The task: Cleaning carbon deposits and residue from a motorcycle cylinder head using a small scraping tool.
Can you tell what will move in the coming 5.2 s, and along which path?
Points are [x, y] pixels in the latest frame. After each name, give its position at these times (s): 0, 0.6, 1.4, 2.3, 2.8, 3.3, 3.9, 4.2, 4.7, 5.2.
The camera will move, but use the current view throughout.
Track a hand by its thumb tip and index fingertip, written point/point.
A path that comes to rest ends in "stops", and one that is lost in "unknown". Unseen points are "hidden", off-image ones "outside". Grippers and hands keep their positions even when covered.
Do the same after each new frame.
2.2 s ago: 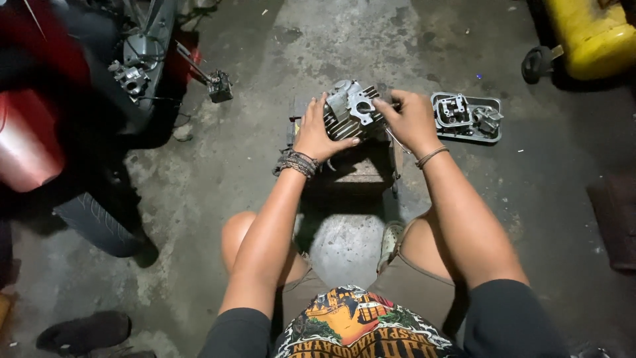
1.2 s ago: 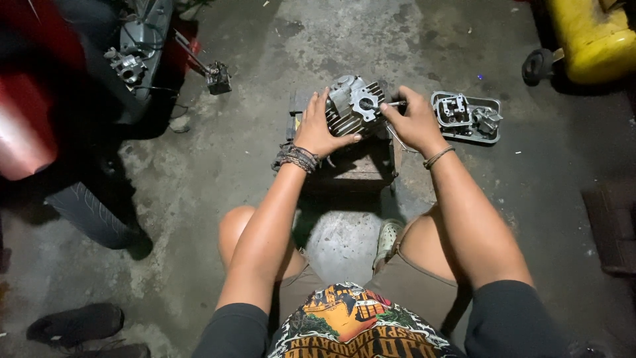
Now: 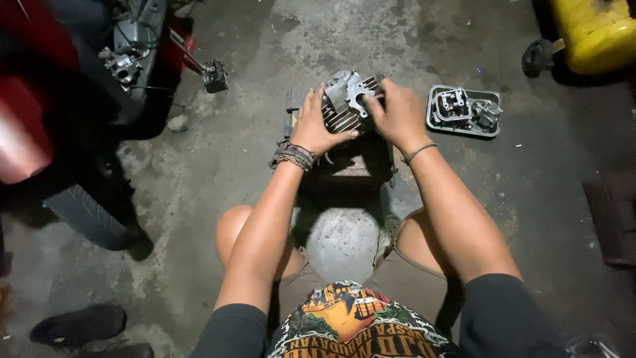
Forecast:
small metal scraping tool: [380, 95] hidden hidden [382, 82] [392, 77] [382, 83] hidden hidden hidden [402, 75]
right hand: [369, 101]/[380, 99] [365, 102]/[380, 98] [367, 86]/[381, 93] [373, 87]/[386, 89] [381, 80]/[394, 74] [372, 87]/[378, 90] [366, 90]/[381, 97] [361, 99]/[375, 104] [361, 98]/[374, 101] [409, 72]/[410, 70]

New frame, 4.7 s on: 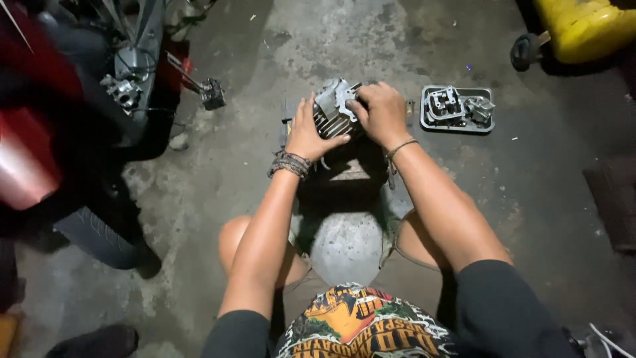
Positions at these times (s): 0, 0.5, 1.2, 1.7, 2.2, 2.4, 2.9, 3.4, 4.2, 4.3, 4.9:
small metal scraping tool: hidden [385, 79] [381, 84] [391, 81] [385, 82] [375, 91] [381, 84] [382, 89] [395, 86] [392, 91] [400, 90]
right hand: [349, 104]/[362, 105] [392, 75]/[392, 73] [377, 91]/[379, 90] [392, 81]/[388, 81] [386, 87]/[384, 83] [374, 98]/[375, 95] [378, 92]/[379, 83] [375, 86]/[387, 95] [385, 94]/[388, 86] [380, 98]/[384, 91] [394, 97]/[395, 89]

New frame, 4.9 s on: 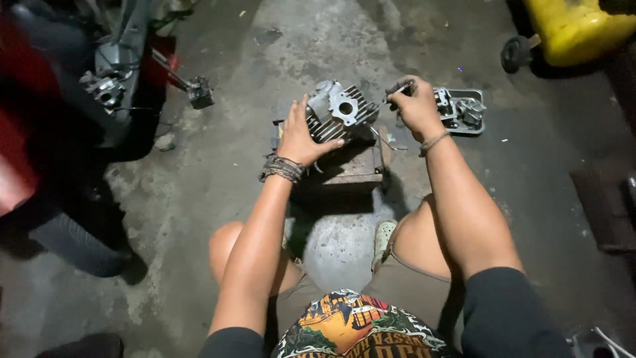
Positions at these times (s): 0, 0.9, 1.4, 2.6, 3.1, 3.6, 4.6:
small metal scraping tool: [399, 91] [393, 91] [394, 90] [395, 68] [380, 66] [385, 78] [400, 83]
right hand: [392, 97]/[393, 89] [384, 94]/[388, 92] [387, 93]/[386, 89] [393, 67]/[394, 65] [379, 63]/[380, 62] [376, 78]/[378, 75] [397, 83]/[398, 78]

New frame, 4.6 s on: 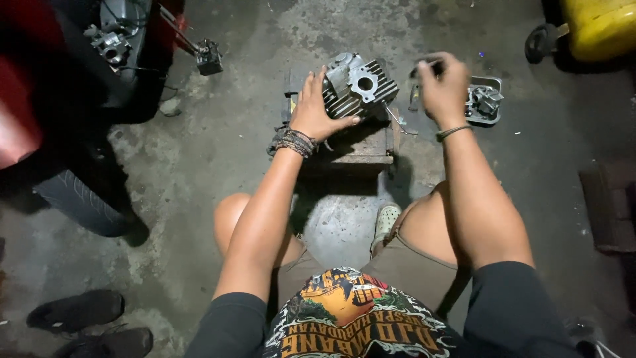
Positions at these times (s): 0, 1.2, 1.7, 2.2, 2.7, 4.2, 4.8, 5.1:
small metal scraping tool: [425, 67] [441, 62] [415, 71] [420, 59] [405, 60] [401, 58] [404, 57] [407, 63]
right hand: [423, 66]/[424, 61] [435, 67]/[432, 63] [409, 72]/[410, 68] [414, 56]/[407, 56] [397, 59]/[395, 56] [395, 52]/[395, 63] [399, 49]/[398, 64] [399, 59]/[406, 73]

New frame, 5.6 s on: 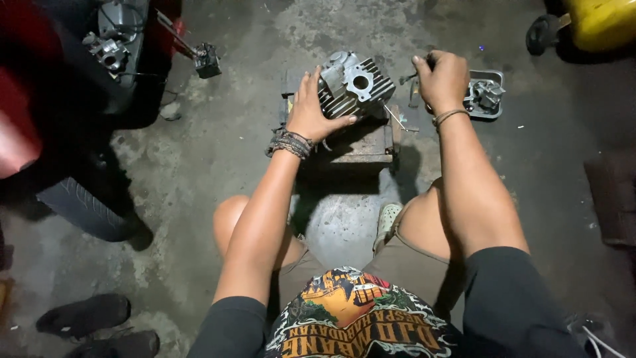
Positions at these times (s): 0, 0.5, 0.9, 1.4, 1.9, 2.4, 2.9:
small metal scraping tool: [419, 70] [413, 69] [408, 68] [412, 74] [421, 66] [408, 67] [391, 68]
right hand: [418, 60]/[429, 70] [411, 60]/[412, 65] [419, 51]/[415, 60] [409, 66]/[416, 74] [420, 58]/[424, 64] [399, 62]/[399, 69] [383, 66]/[378, 76]

